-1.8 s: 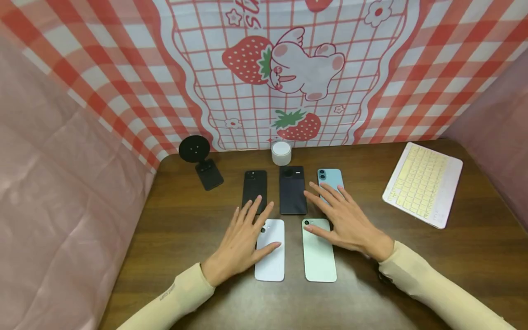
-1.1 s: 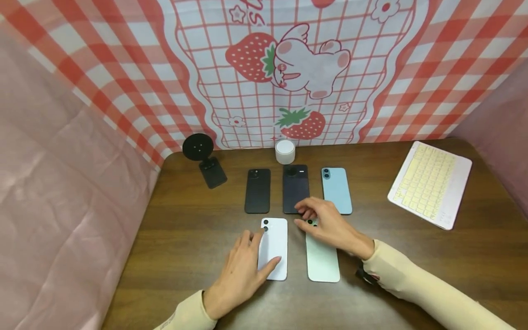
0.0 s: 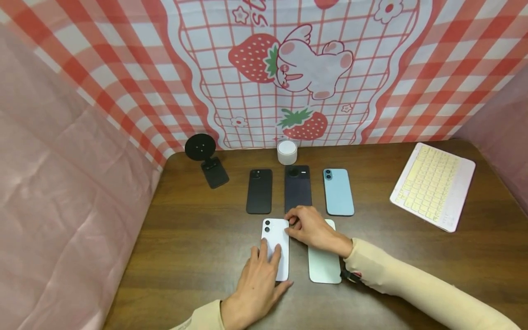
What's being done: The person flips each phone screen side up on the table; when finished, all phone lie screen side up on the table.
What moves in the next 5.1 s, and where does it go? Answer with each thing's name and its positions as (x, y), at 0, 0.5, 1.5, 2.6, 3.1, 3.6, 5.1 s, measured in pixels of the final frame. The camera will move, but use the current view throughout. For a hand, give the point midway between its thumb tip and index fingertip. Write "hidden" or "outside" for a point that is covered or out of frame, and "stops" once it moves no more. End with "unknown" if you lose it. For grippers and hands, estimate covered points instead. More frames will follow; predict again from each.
left hand: (285, 262) (285, 260) (284, 257) (275, 251) (266, 247) (260, 247) (259, 248)

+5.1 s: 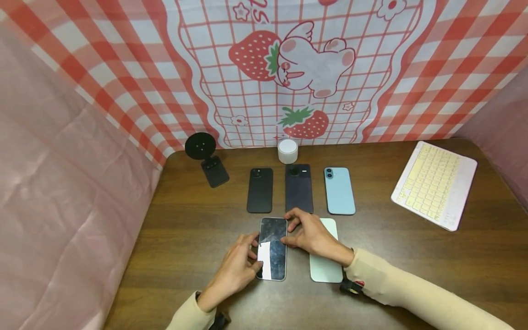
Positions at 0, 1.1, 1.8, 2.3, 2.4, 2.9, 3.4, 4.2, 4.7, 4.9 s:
left hand: (259, 248) (300, 249) (327, 261) (336, 263) (336, 263) (339, 261) (338, 260) stops
right hand: (283, 229) (317, 224) (332, 222) stops

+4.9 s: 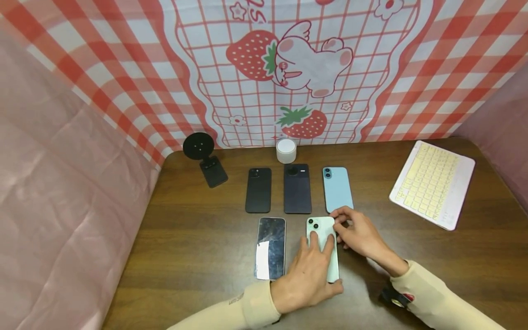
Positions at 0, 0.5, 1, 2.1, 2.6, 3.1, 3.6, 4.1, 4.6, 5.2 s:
left hand: (336, 256) (333, 252) (328, 247) (309, 246) (308, 247) (309, 247) (311, 248) (311, 245) (286, 212) (264, 194)
right hand: (332, 220) (330, 218) (322, 220) (324, 225) (326, 226) (328, 226) (327, 226) (325, 219) (308, 206) (285, 180)

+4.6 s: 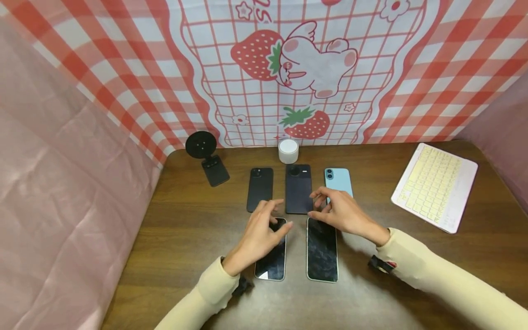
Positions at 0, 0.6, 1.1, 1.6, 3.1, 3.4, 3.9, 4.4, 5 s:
left hand: (287, 212) (265, 194) (267, 194) (269, 197) (268, 196) (268, 196) (265, 197) (266, 194) (264, 190)
right hand: (310, 206) (287, 180) (274, 173) (268, 171) (267, 174) (267, 174) (268, 173) (272, 168) (268, 176)

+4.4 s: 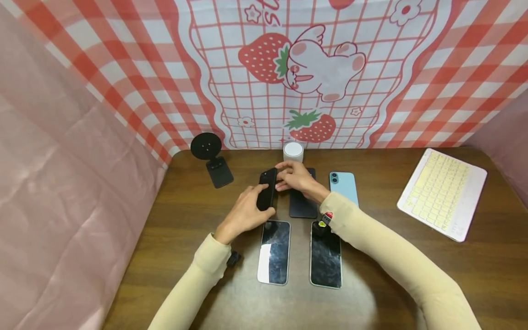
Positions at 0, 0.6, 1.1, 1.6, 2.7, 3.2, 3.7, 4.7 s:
left hand: (270, 197) (269, 193) (260, 189) (257, 192) (257, 194) (266, 191) (296, 194) (315, 204)
right hand: (277, 170) (272, 178) (272, 181) (274, 184) (277, 182) (289, 175) (303, 174) (310, 172)

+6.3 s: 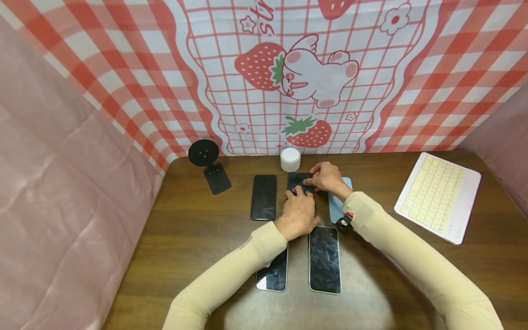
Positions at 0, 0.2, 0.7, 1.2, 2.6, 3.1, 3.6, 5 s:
left hand: (313, 204) (313, 203) (314, 203) (313, 201) (303, 188) (293, 193) (291, 196) (296, 198)

